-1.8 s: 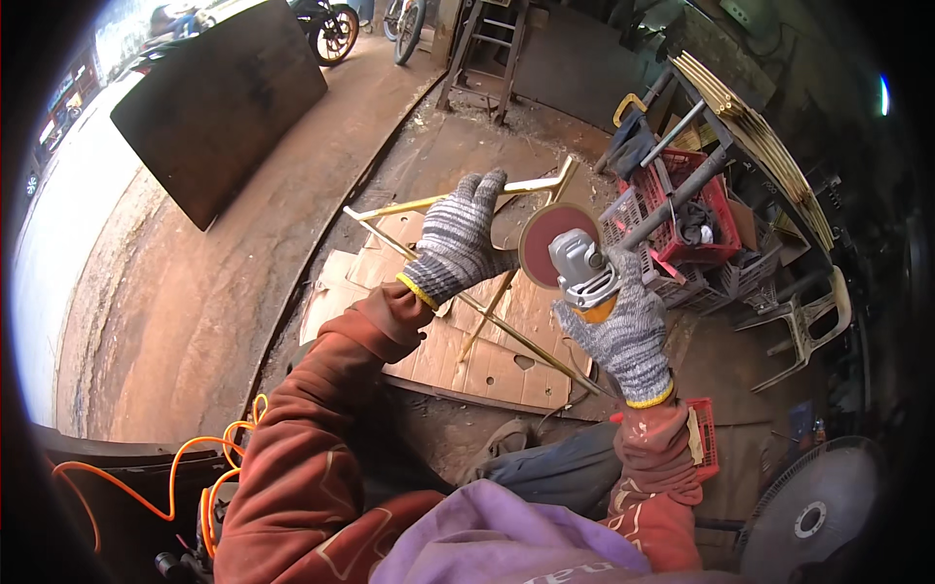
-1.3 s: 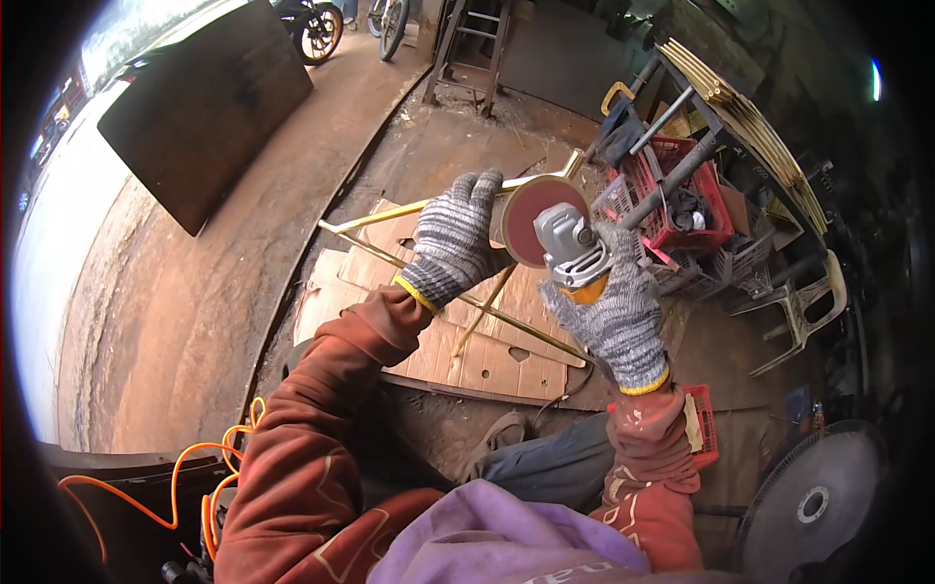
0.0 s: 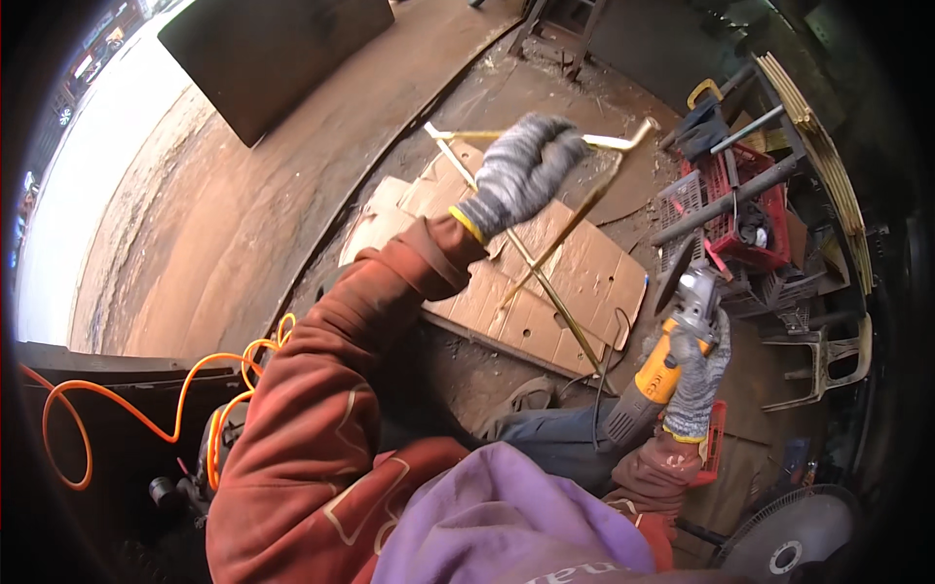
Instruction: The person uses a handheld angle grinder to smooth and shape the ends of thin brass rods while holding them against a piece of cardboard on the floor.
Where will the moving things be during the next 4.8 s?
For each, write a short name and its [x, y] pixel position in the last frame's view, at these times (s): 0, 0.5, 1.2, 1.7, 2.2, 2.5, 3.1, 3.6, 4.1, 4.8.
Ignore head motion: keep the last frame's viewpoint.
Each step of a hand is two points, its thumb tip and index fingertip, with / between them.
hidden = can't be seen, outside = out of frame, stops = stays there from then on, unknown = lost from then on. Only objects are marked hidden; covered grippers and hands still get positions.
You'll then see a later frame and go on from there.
yellow angle grinder: [668, 355] [647, 371] [639, 368] [641, 368] [630, 368] [638, 372] [653, 347] [663, 267] [679, 249] [703, 248]
crossed brass rod frame: [532, 267] [515, 270] [538, 207] [517, 121] [581, 200] [580, 244] [569, 251] [574, 252] stops
left hand: [575, 146]/[566, 130] [502, 107]/[501, 122] [503, 91]/[491, 104] [525, 45]/[509, 64] [541, 141]/[510, 152] [521, 165]/[504, 163] [574, 147]/[568, 135] [591, 146]/[591, 143] [595, 147]/[596, 153] [607, 154]/[605, 159]
right hand: [675, 331]/[696, 303] [685, 344]/[655, 341] [683, 340]/[661, 333] [689, 341]/[666, 333] [671, 347]/[660, 337] [670, 352]/[659, 342] [656, 332]/[683, 312] [627, 280]/[677, 245] [641, 266]/[697, 231] [657, 265]/[717, 226]

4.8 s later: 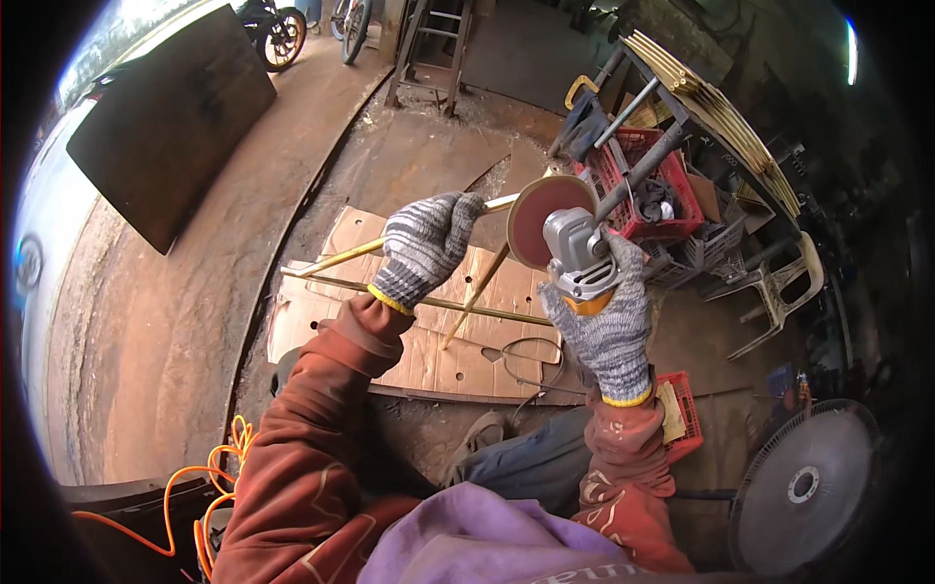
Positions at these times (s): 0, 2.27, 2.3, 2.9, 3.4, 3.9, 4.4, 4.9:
yellow angle grinder: [583, 267] [576, 266] [581, 261] [563, 266] [572, 250] [570, 260] [556, 280] [544, 282]
right hand: [540, 297]/[592, 241] [541, 298]/[581, 245] [544, 293]/[587, 240] [539, 291]/[585, 231] [542, 285]/[589, 228] [543, 289]/[588, 232] [538, 301]/[578, 250] [538, 306]/[568, 250]

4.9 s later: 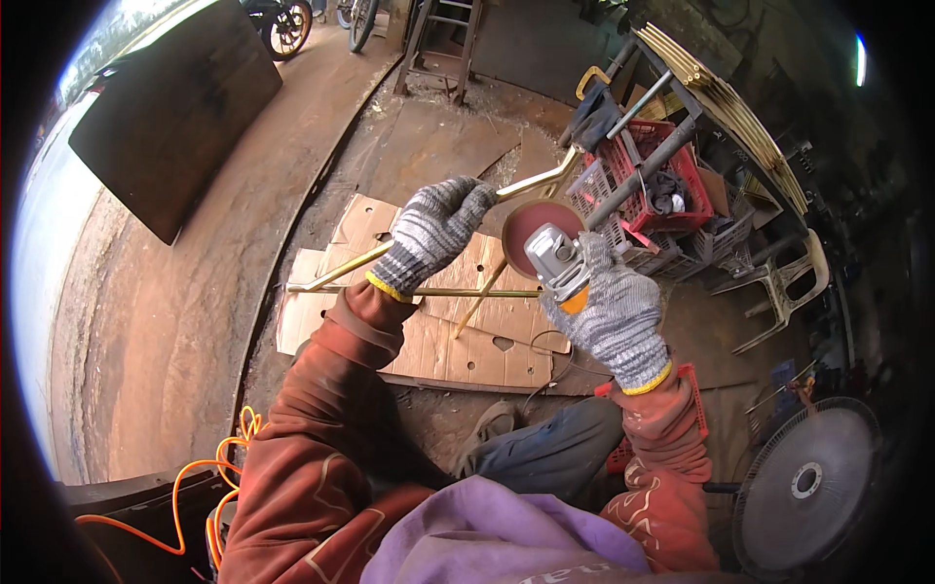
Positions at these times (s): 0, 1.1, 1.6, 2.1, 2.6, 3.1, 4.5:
yellow angle grinder: [560, 269] [574, 275] [565, 275] [540, 274] [549, 274] [554, 286] [638, 356]
crossed brass rod frame: [482, 292] [478, 299] [472, 304] [483, 303] [484, 302] [471, 307] [471, 320]
left hand: [483, 192]/[486, 198] [465, 181]/[467, 192] [465, 177]/[470, 191] [483, 196]/[491, 206] [474, 194]/[484, 207] [460, 174]/[452, 201] [489, 175]/[498, 184]
right hand: [553, 293]/[584, 237] [553, 302]/[591, 243] [537, 307]/[576, 248] [515, 301]/[560, 245] [526, 300]/[569, 244] [530, 313]/[571, 259] [617, 376]/[659, 327]

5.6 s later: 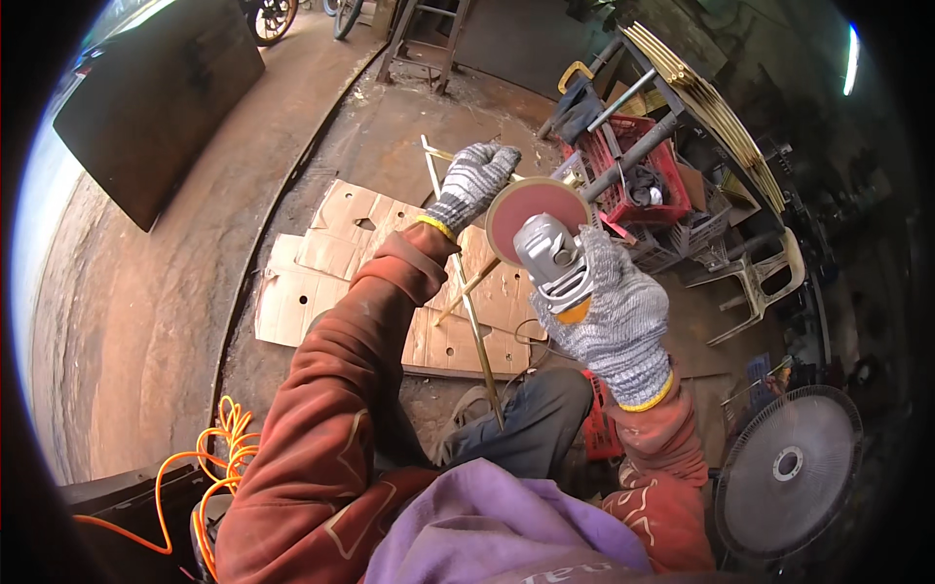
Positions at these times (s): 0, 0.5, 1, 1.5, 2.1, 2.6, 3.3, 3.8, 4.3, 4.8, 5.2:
yellow angle grinder: [557, 272] [553, 282] [563, 288] [571, 277] [561, 317] [537, 327] [546, 272] [539, 263] [548, 250] [556, 245] [561, 247]
crossed brass rod frame: [465, 289] [463, 290] [466, 291] [465, 293] [471, 269] [461, 263] [474, 282] stops
left hand: [512, 156]/[509, 162] [512, 156]/[511, 164] [508, 157]/[510, 165] [499, 152]/[505, 160] [477, 198]/[474, 134] [480, 195]/[479, 137] [518, 238]/[521, 161] [516, 226]/[519, 166] [525, 230]/[526, 165] [519, 231]/[518, 162] [522, 239]/[523, 164]
right hand: [546, 297]/[583, 230] [553, 302]/[584, 234] [557, 304]/[588, 244] [552, 294]/[597, 241] [580, 281]/[566, 282] [538, 311]/[558, 302] [521, 295]/[549, 256] [512, 284]/[556, 236] [518, 273]/[568, 229] [525, 271]/[576, 227] [531, 269]/[582, 225]

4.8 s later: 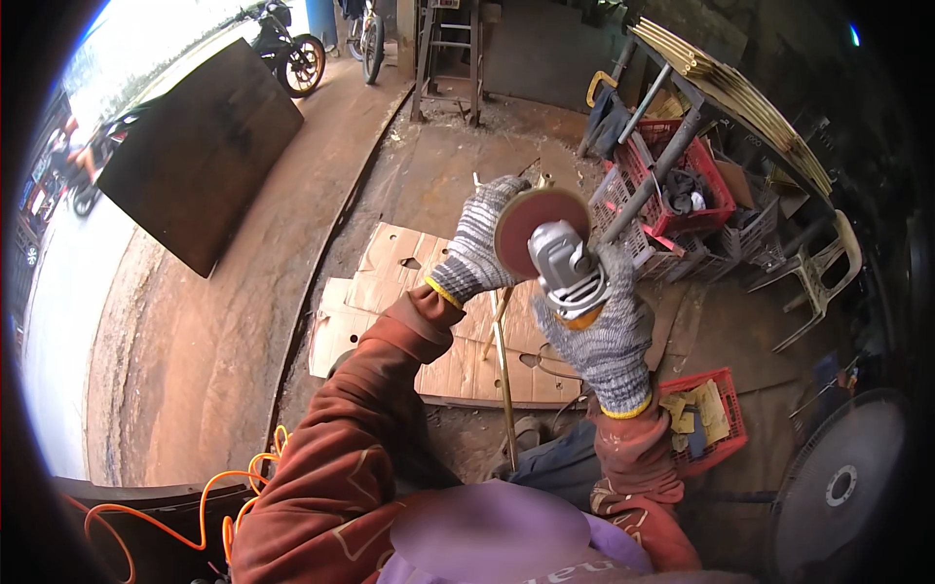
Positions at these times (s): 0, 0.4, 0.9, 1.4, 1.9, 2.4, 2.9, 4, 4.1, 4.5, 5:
yellow angle grinder: [568, 277] [573, 278] [560, 291] [576, 270] [591, 304] [580, 287] [568, 284] [576, 267] [569, 277] [563, 265] [660, 407]
crossed brass rod frame: [497, 317] [497, 312] [496, 314] [498, 315] [495, 307] [498, 313] [509, 307] [547, 282] [550, 190] [554, 180] [487, 302]
left hand: [542, 262]/[532, 190] [544, 270]/[537, 191] [547, 263]/[539, 192] [549, 264]/[541, 196] [529, 240]/[532, 184] [555, 261]/[552, 217] [557, 259]/[563, 227] [551, 250]/[554, 236] [555, 255]/[553, 237] [554, 250]/[555, 231] [524, 219]/[514, 189]
right hand: [539, 306]/[586, 256] [545, 304]/[593, 253] [538, 310]/[582, 257] [545, 301]/[594, 251] [558, 331]/[605, 278] [555, 314]/[594, 264] [553, 303]/[589, 249] [563, 290]/[602, 232] [562, 296]/[594, 239] [559, 289]/[591, 232] [685, 392]/[675, 363]

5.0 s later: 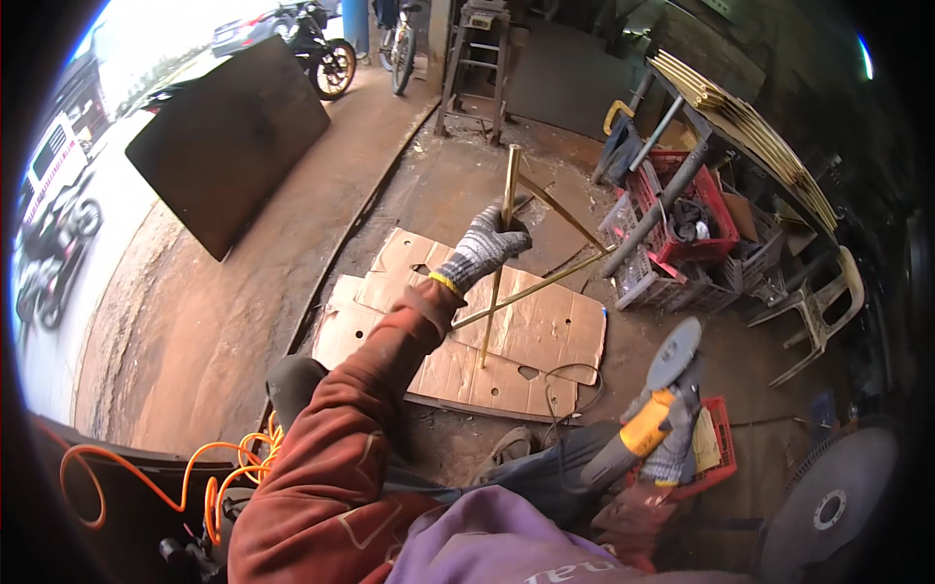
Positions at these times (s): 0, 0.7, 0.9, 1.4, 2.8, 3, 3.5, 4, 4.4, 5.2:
yellow angle grinder: [650, 418] [649, 455] [654, 464] [662, 446] [628, 307] [624, 312] [607, 336] [604, 326] [600, 334] [608, 329]
crossed brass rod frame: [492, 307] [465, 296] [472, 292] [486, 317] [528, 367] [516, 369] [519, 380] [518, 382] [524, 385] [524, 389]
left hand: [533, 231]/[526, 204] [463, 149]/[460, 158] [450, 137]/[447, 161] [494, 221]/[467, 201] [573, 331]/[567, 262] [537, 274]/[541, 279] [547, 277]/[552, 284] [550, 284]/[559, 283] [566, 311]/[569, 286] [559, 294]/[567, 287]
right hand: [674, 404]/[667, 377] [693, 438]/[662, 433] [701, 452]/[676, 433] [705, 425]/[677, 401] [603, 350]/[639, 281] [600, 351]/[637, 281] [586, 386]/[619, 306] [586, 377]/[614, 293] [585, 382]/[612, 292] [593, 385]/[618, 296]

